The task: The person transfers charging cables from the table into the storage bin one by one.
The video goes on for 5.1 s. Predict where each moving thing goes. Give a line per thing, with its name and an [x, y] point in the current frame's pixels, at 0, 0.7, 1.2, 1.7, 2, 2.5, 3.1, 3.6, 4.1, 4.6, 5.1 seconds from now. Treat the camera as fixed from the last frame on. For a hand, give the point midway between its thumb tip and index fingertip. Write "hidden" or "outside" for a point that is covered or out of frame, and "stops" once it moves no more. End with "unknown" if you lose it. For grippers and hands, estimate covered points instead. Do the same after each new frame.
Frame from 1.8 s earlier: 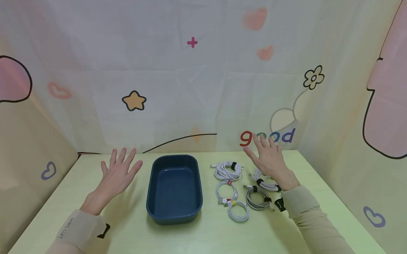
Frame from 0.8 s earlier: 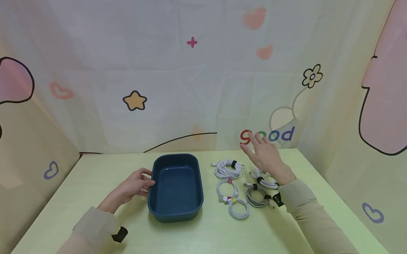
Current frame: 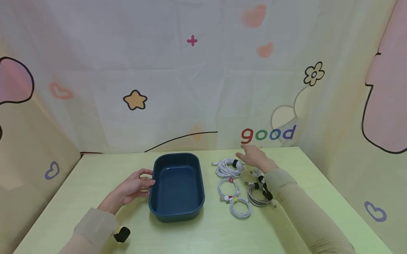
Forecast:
thick white cable coil with one black strap: [229, 168] [229, 168] [228, 168] [228, 167] [229, 167] [229, 165] [227, 163] [224, 160] [220, 157] [215, 156] [208, 155]
right hand: [238, 149] [236, 163] [236, 162] [236, 159] [236, 160] [236, 158] [233, 157] [231, 154] [228, 151] [222, 150] [217, 149]

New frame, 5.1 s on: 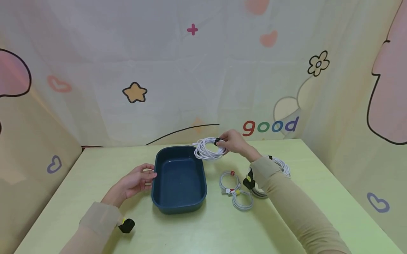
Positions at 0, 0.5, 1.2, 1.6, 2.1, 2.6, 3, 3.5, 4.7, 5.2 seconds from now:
thick white cable coil with one black strap: [210, 149] [204, 148] [193, 152] [187, 153] [181, 157] [178, 159] [176, 161] [177, 162] [180, 167] [180, 167]
right hand: [218, 143] [213, 142] [203, 144] [198, 146] [193, 148] [190, 149] [188, 152] [189, 153] [188, 150] [207, 147]

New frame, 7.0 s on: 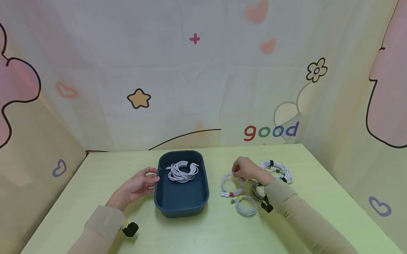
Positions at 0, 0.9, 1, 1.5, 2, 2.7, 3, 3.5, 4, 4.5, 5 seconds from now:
white cable coil with red ties: [231, 185] [227, 173] [226, 172] [219, 169] [207, 169] [190, 177] [184, 182] [180, 187] [178, 190] [176, 192] [177, 198]
right hand: [233, 171] [231, 163] [230, 162] [222, 160] [212, 160] [196, 164] [190, 168] [186, 172] [184, 175] stops

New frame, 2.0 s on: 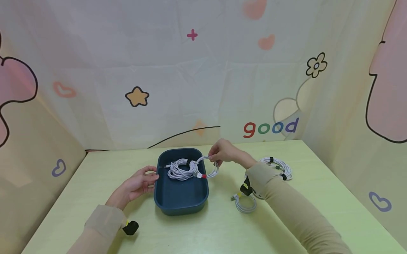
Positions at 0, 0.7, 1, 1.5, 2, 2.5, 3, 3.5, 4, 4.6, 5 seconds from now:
white cable coil with red ties: [207, 167] [189, 175] [183, 180] [180, 185] [178, 188] [176, 190] [177, 195] stops
right hand: [211, 158] [195, 162] [190, 166] [186, 170] [183, 173] [182, 175] [181, 175] [202, 160] [236, 161] [259, 173] [260, 174]

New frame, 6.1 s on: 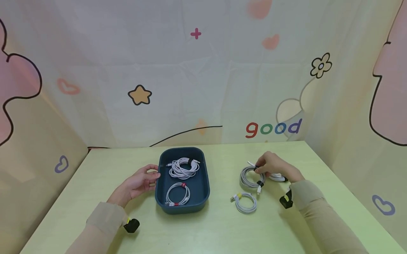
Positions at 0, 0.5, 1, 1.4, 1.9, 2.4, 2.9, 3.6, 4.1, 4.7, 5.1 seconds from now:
gray cable coil with black straps: [252, 178] [243, 170] [233, 166] [226, 164] [219, 163] [210, 163] [199, 167] [190, 175] [189, 180] [192, 186] [192, 186]
right hand: [253, 168] [245, 162] [236, 159] [231, 157] [223, 156] [215, 156] [205, 158] [196, 164] [194, 168] [201, 160] [222, 165]

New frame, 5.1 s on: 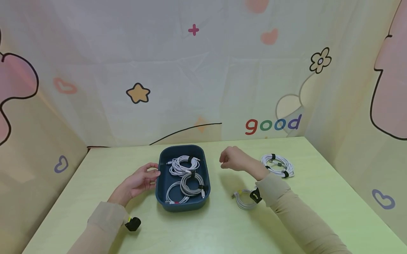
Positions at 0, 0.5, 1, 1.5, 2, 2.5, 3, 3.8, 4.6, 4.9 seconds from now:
white cable coil with yellow tie: [246, 200] [246, 200] [245, 200] [243, 195] [238, 188] [233, 179] [226, 173] [212, 169] [191, 171] [184, 173]
right hand: [222, 163] [238, 181] [241, 187] [241, 181] [238, 177] [233, 171] [227, 165] [214, 162] [196, 163] [190, 164]

